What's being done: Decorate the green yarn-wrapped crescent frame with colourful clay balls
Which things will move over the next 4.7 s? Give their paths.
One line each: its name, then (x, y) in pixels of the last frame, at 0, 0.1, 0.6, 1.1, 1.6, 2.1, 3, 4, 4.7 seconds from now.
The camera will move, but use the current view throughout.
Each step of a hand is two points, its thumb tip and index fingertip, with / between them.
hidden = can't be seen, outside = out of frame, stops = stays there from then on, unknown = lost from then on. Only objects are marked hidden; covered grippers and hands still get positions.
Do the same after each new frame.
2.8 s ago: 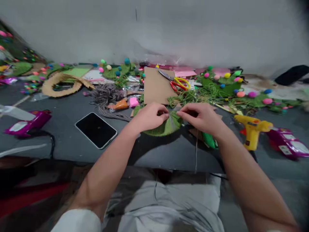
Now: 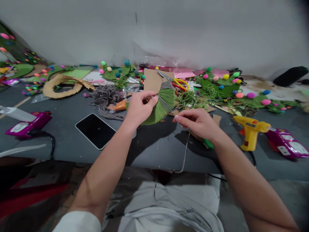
green yarn-wrapped crescent frame: (162, 108) (162, 108) (162, 107) (173, 141) (165, 127) (163, 107) (175, 142) (164, 117) (166, 110)
grey yarn strand: (187, 140) (187, 140) (187, 141) (178, 138) (189, 144) (185, 143) (179, 140) (173, 115) (187, 135)
left hand: (158, 98)/(159, 96) (158, 97)/(159, 95) (158, 97)/(159, 95) (179, 130)/(179, 120) (169, 117)/(168, 118) (159, 98)/(160, 98) (180, 131)/(176, 124) (164, 106)/(166, 105) (162, 98)/(164, 98)
right hand: (174, 118)/(175, 125) (173, 119)/(174, 126) (172, 119)/(173, 126) (176, 131)/(175, 131) (177, 118)/(180, 121) (172, 119)/(172, 124) (176, 129)/(175, 129) (175, 119)/(176, 124) (174, 119)/(176, 125)

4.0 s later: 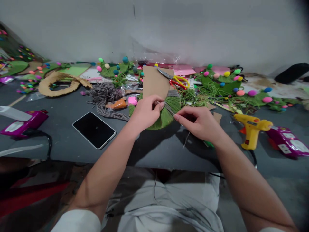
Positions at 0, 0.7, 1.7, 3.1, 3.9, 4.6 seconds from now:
green yarn-wrapped crescent frame: (164, 116) (165, 108) (164, 125) (177, 114) (167, 137) (162, 134)
grey yarn strand: (173, 113) (187, 134) (172, 116) (184, 116) (163, 121) (162, 121)
left hand: (163, 104)/(165, 104) (161, 96)/(163, 96) (167, 112)/(164, 109) (181, 101)/(182, 112) (165, 128)/(163, 132) (156, 122)/(154, 129)
right hand: (175, 117)/(176, 122) (174, 118)/(176, 124) (175, 119)/(177, 122) (180, 118)/(181, 120) (166, 127)/(168, 129) (169, 122)/(172, 124)

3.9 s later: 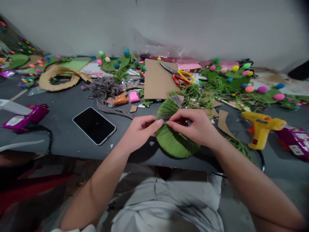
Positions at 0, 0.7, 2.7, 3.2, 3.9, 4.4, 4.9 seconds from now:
green yarn-wrapped crescent frame: (169, 134) (164, 131) stops
yellow hot glue gun: (262, 126) (262, 126) (262, 126) (262, 126) (262, 126) (262, 126) (278, 112)
loose green yarn bunch: (242, 148) (242, 148) (242, 148) (242, 148) (261, 118) (212, 100) hidden
left hand: (167, 124)/(165, 129) (157, 119)/(156, 126) (167, 122)/(165, 120) stops
right hand: (168, 124)/(170, 126) (172, 119)/(175, 121) (270, 144)/(268, 144) (251, 127)/(266, 132) (264, 116)/(266, 112) (263, 110)/(266, 96) (253, 118)/(263, 124)

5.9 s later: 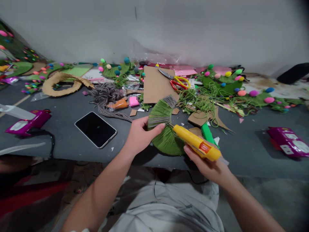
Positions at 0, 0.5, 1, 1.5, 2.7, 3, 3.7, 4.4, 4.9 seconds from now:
green yarn-wrapped crescent frame: (162, 132) (162, 132) (162, 132) (162, 132) (162, 133) (163, 134) (164, 135) (166, 140) (165, 140)
yellow hot glue gun: (198, 144) (196, 145) (196, 145) (196, 145) (202, 143) (276, 123) (260, 124) stops
right hand: (184, 148)/(189, 154) (183, 148)/(188, 154) (183, 150)/(189, 155) (183, 150)/(190, 155) (187, 149)/(193, 154) (253, 126)/(253, 127) unknown

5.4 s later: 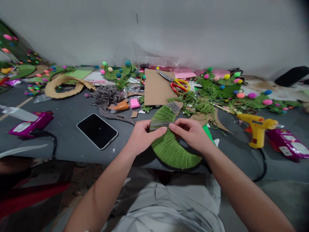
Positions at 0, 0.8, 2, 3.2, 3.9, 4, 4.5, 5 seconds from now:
green yarn-wrapped crescent frame: (166, 142) (166, 143) (163, 130) (167, 135) (166, 138) (169, 141) (172, 139) (173, 138)
grey yarn strand: (162, 124) (165, 129) (169, 117) (168, 123) (167, 127) (167, 128) (169, 127) (170, 127)
left hand: (168, 128)/(166, 129) (169, 131)/(162, 135) (178, 103)/(173, 109) (177, 110)/(174, 114) (175, 109)/(176, 113) (179, 109)/(177, 114) (180, 109)/(178, 111) (181, 110)/(179, 110)
right hand: (169, 125)/(175, 134) (166, 131)/(175, 135) (182, 110)/(181, 97) (181, 109)/(182, 109) (179, 111)/(180, 115) (178, 113)/(178, 117) (179, 113)/(180, 115) (178, 110)/(182, 116)

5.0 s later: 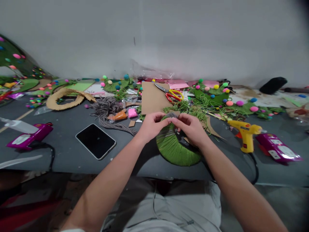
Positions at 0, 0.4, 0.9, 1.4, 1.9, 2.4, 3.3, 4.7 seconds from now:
green yarn-wrapped crescent frame: (168, 146) (169, 145) (166, 148) (164, 153) (170, 154) (168, 151) (167, 139) (173, 120)
grey yarn strand: (166, 135) (166, 135) (164, 136) (162, 142) (168, 144) (166, 139) (170, 125) (183, 120)
left hand: (174, 119)/(173, 118) (174, 119)/(172, 120) (173, 120)/(172, 120) (174, 117)/(173, 121) (174, 121)/(171, 125) (171, 115)/(172, 121) (176, 124)/(174, 124) (171, 117)/(168, 117)
right hand: (172, 119)/(176, 124) (170, 123)/(175, 128) (179, 117)/(177, 121) (175, 121)/(177, 125) (175, 121)/(177, 124) (175, 119)/(178, 123) (190, 107)/(193, 117) (181, 116)/(181, 122)

